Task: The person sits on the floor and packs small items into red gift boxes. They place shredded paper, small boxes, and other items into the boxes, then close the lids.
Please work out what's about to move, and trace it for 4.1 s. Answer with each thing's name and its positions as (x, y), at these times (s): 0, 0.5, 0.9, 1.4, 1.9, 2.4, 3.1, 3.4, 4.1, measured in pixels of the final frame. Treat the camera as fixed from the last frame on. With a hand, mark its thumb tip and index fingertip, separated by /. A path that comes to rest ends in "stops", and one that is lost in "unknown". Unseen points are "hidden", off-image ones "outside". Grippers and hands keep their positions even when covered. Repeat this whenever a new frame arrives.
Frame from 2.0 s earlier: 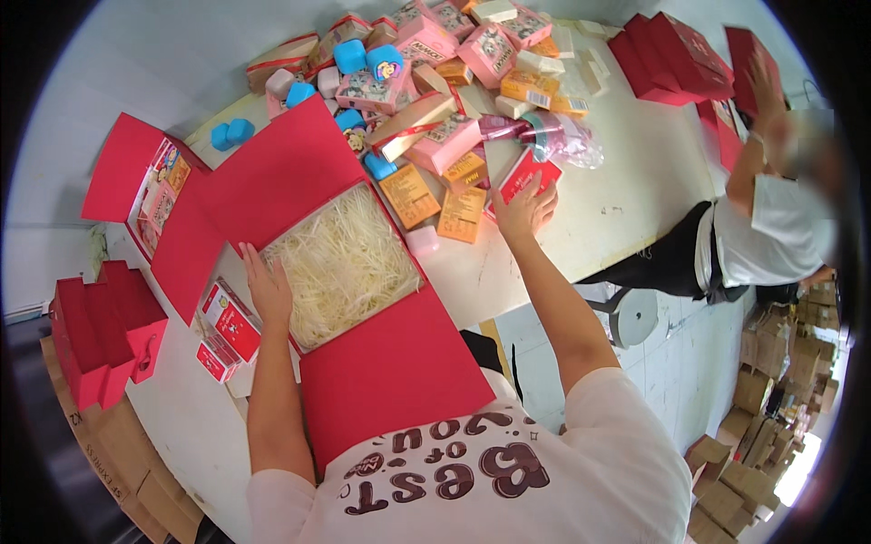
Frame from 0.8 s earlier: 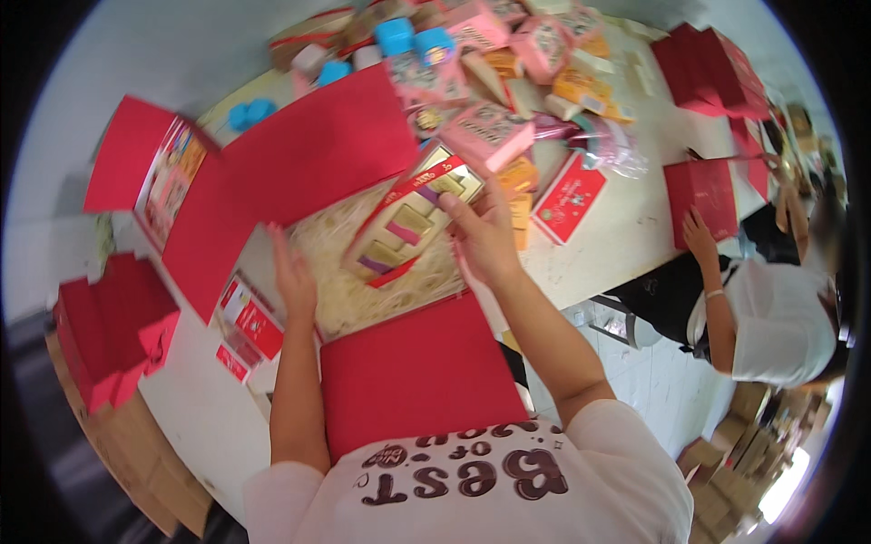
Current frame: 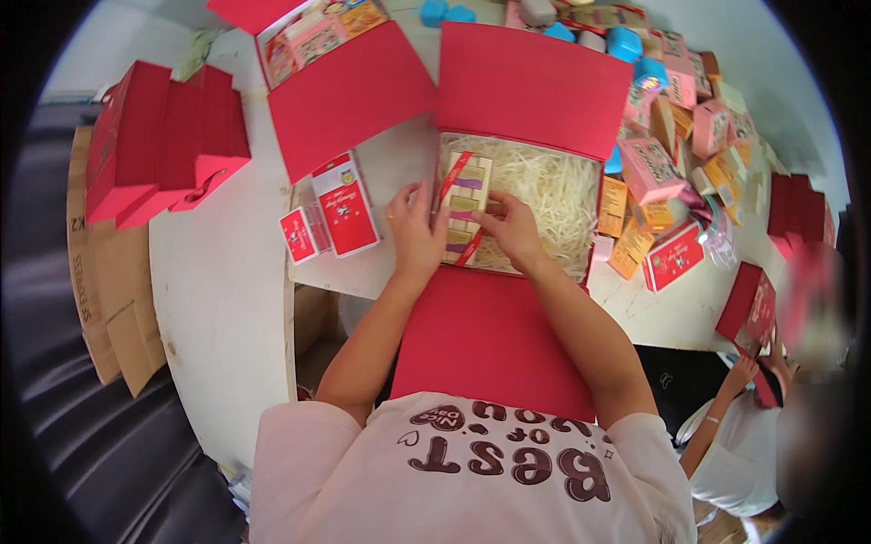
gold box with red ribbon: (461, 208) (459, 205) (449, 195) (458, 211) stops
pink Mimicat box: (651, 169) (651, 169) (651, 169) (575, 193) (514, 220) (518, 248) (512, 240) (522, 239) (493, 231)
orange snack box: (655, 215) (655, 215) (655, 215) (655, 215) (655, 215) (655, 215) (655, 215) (655, 215) (565, 246)
left hand: (443, 210)/(421, 182) (449, 223)/(426, 183) (462, 237)/(457, 187) (552, 242)/(521, 176) (464, 198)/(436, 154) (485, 254)/(489, 210) (477, 254)/(487, 225) (493, 261)/(505, 232) (532, 218)/(536, 212)
right hand: (473, 214)/(482, 195) (457, 215)/(474, 208) (624, 180)/(658, 169) (546, 248)/(624, 199) (525, 212)/(535, 178) (516, 233)/(519, 207) (533, 227)/(539, 209) (629, 228)/(666, 231) (591, 258)/(581, 199)

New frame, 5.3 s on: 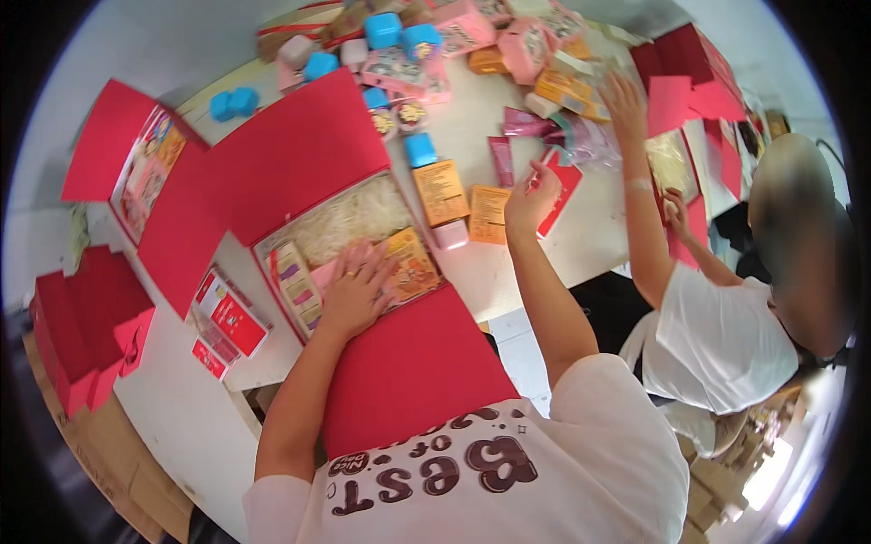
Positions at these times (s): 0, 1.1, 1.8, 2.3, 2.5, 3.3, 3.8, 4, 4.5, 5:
long red soap carton: (555, 190) (537, 277) (458, 314) (432, 323) (418, 327) (452, 242) (466, 120) (481, 97) (504, 112) (560, 99)
left hand: (391, 296)/(394, 260) (492, 284)/(488, 229) (465, 320)/(424, 273) (450, 309)/(443, 321) (443, 317)/(439, 327) (461, 233)/(482, 197) (469, 158)/(487, 142) (473, 144)/(496, 132) (465, 137)/(492, 129) (439, 134)/(433, 102)
right hand: (521, 182)/(533, 165) (529, 295)/(550, 246) (460, 340)/(476, 302) (466, 349)/(489, 322) (460, 356)/(479, 327) (485, 250)/(510, 238) (515, 150)/(505, 152) (506, 140)/(484, 146) (489, 132)/(498, 87) (522, 100)/(535, 81)

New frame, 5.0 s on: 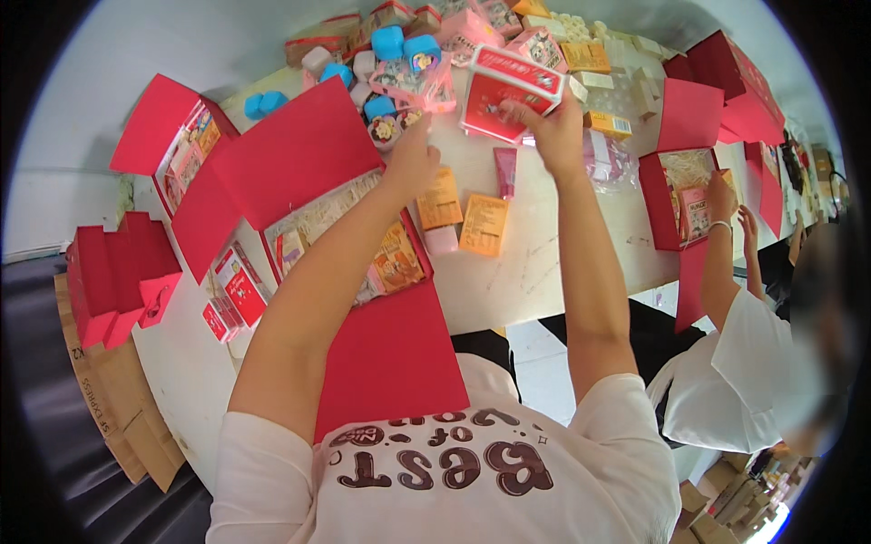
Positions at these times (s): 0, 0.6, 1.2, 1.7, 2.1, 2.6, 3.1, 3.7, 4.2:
long red soap carton: (510, 95) (527, 108) (543, 108) (577, 93) (544, 137) (455, 159) (179, 351) (187, 360) (187, 360)
small red soap box: hidden hidden hidden hidden hidden hidden (230, 312) (262, 297) (358, 252)
left hand: (432, 141)/(429, 110) (462, 108)/(479, 118) (451, 93)/(460, 103) (440, 110)/(448, 124) (503, 178)/(494, 140) (389, 162)/(371, 120) (171, 363)/(164, 393) (267, 317)/(230, 295) (348, 282)/(320, 235)
right hand: (503, 104)/(518, 84) (549, 112)/(555, 87) (509, 107)/(607, 88) (557, 91)/(607, 74) (604, 114)/(580, 91) (517, 104)/(440, 108) (411, 210)/(403, 198) (369, 288)/(365, 236) (354, 284)/(352, 227)

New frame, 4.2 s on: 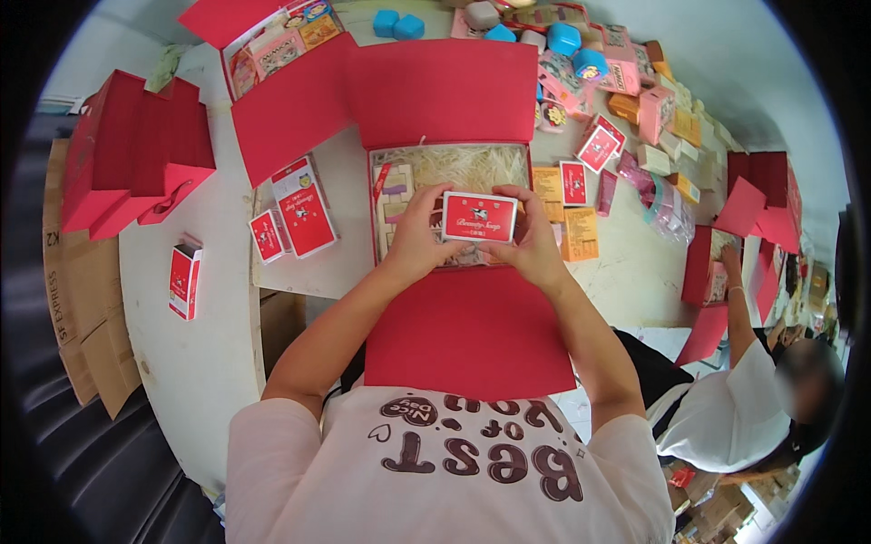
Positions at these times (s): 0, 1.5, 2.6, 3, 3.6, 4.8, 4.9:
small red soap box: (479, 216) (472, 179) (499, 148) stops
blue cartoon tin: (589, 65) (589, 65) (589, 65) (520, 158) (495, 179) (507, 178) (507, 178)
left hand: (464, 243)/(451, 185) (449, 196)/(444, 160) (472, 169)/(478, 156) (471, 163)/(469, 144) (496, 196)/(484, 159) (499, 214)/(507, 196) (505, 215)/(503, 189)
right hand: (482, 249)/(499, 192) (481, 200)/(501, 160) (581, 73)/(617, 70) (526, 180)/(535, 140) (505, 202)/(503, 170) (495, 18)/(496, 3) (473, 22)/(483, 1)

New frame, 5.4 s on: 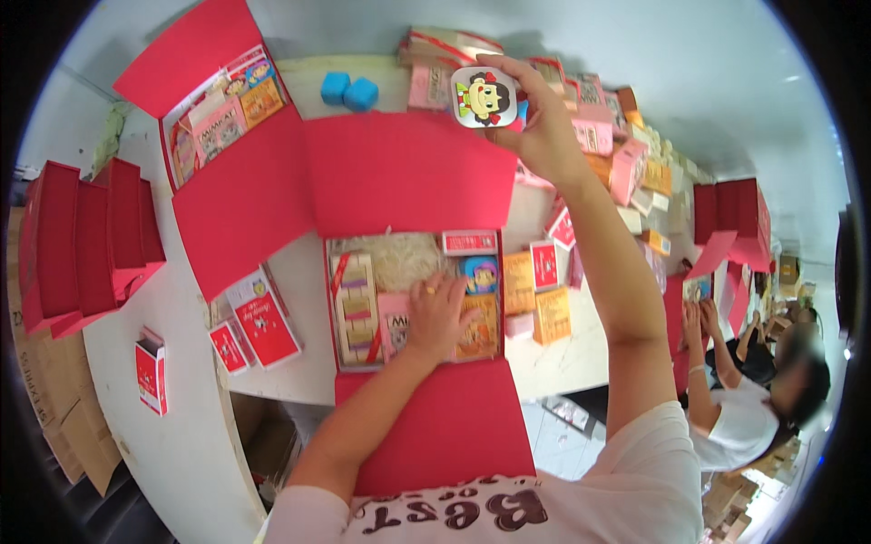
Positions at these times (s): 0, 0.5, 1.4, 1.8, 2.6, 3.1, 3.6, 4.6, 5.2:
pale gray cartoon tin: (483, 98) (448, 264) (445, 278) stops
small white box: (626, 222) (626, 222) (626, 222) (626, 222) (617, 217) (424, 327) (399, 273) (381, 282) (379, 284)
left hand: (474, 310)/(463, 280) (452, 269)/(448, 250) (434, 313)/(433, 276) (429, 316)/(430, 284) (449, 330)/(447, 289) (415, 320)/(407, 288) (385, 295)/(363, 251) (358, 303)/(356, 259) (357, 306)/(360, 260)
right hand: (483, 132)/(484, 65) (458, 302)/(435, 242) (450, 307)/(444, 280) (586, 269)/(603, 256) (603, 234)/(638, 196) (448, 340)/(436, 299) (412, 293)/(409, 264) (411, 297)/(380, 275) (395, 318)/(380, 285)

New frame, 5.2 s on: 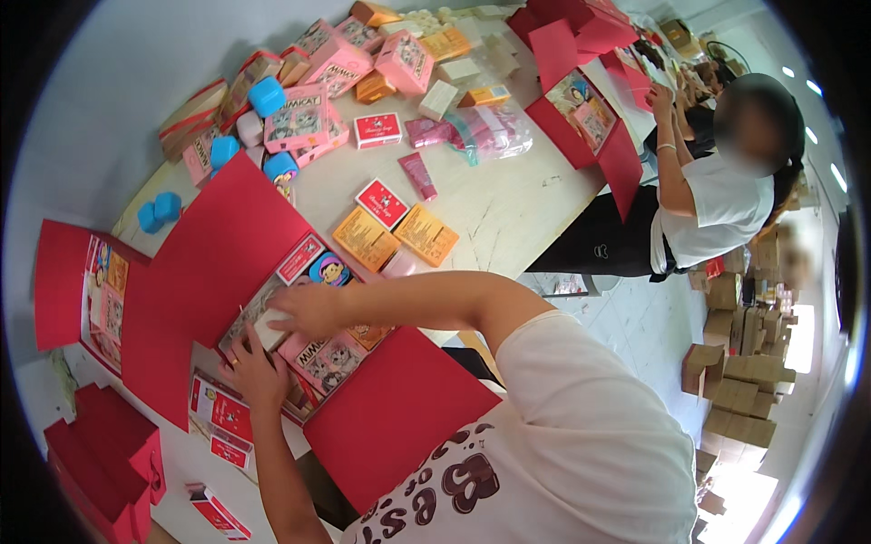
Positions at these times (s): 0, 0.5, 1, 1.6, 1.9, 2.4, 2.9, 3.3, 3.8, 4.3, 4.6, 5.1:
dark pink tube: (416, 175) (416, 175) (354, 172) (244, 331) (242, 327) (247, 325) (247, 325) (247, 325) hidden hidden hidden hidden
orange snack box: (445, 42) (445, 42) (445, 42) (445, 42) (445, 42) (445, 42) (445, 42) (445, 42) (434, 52) (511, 100) stops
left hand: (274, 355)/(246, 322) (310, 337)/(269, 311) (317, 326)/(279, 305) (255, 346)/(237, 329) (244, 344)/(227, 329) (250, 344)/(239, 333) (236, 357)/(222, 347) (225, 353)/(203, 349) (277, 334)/(244, 325) (451, 49)/(455, 40) (447, 51)/(442, 40) (456, 55)/(453, 44)
right hand: (304, 342)/(275, 327) (349, 232)/(346, 216) (369, 172)/(352, 174) (260, 298)/(253, 286) (263, 304)/(258, 298) (290, 296)/(269, 290) (441, 253)/(434, 247) (503, 110)/(499, 99) (452, 67)/(430, 36) (466, 45)/(461, 37) (471, 45)/(469, 36) (474, 51)/(470, 48)

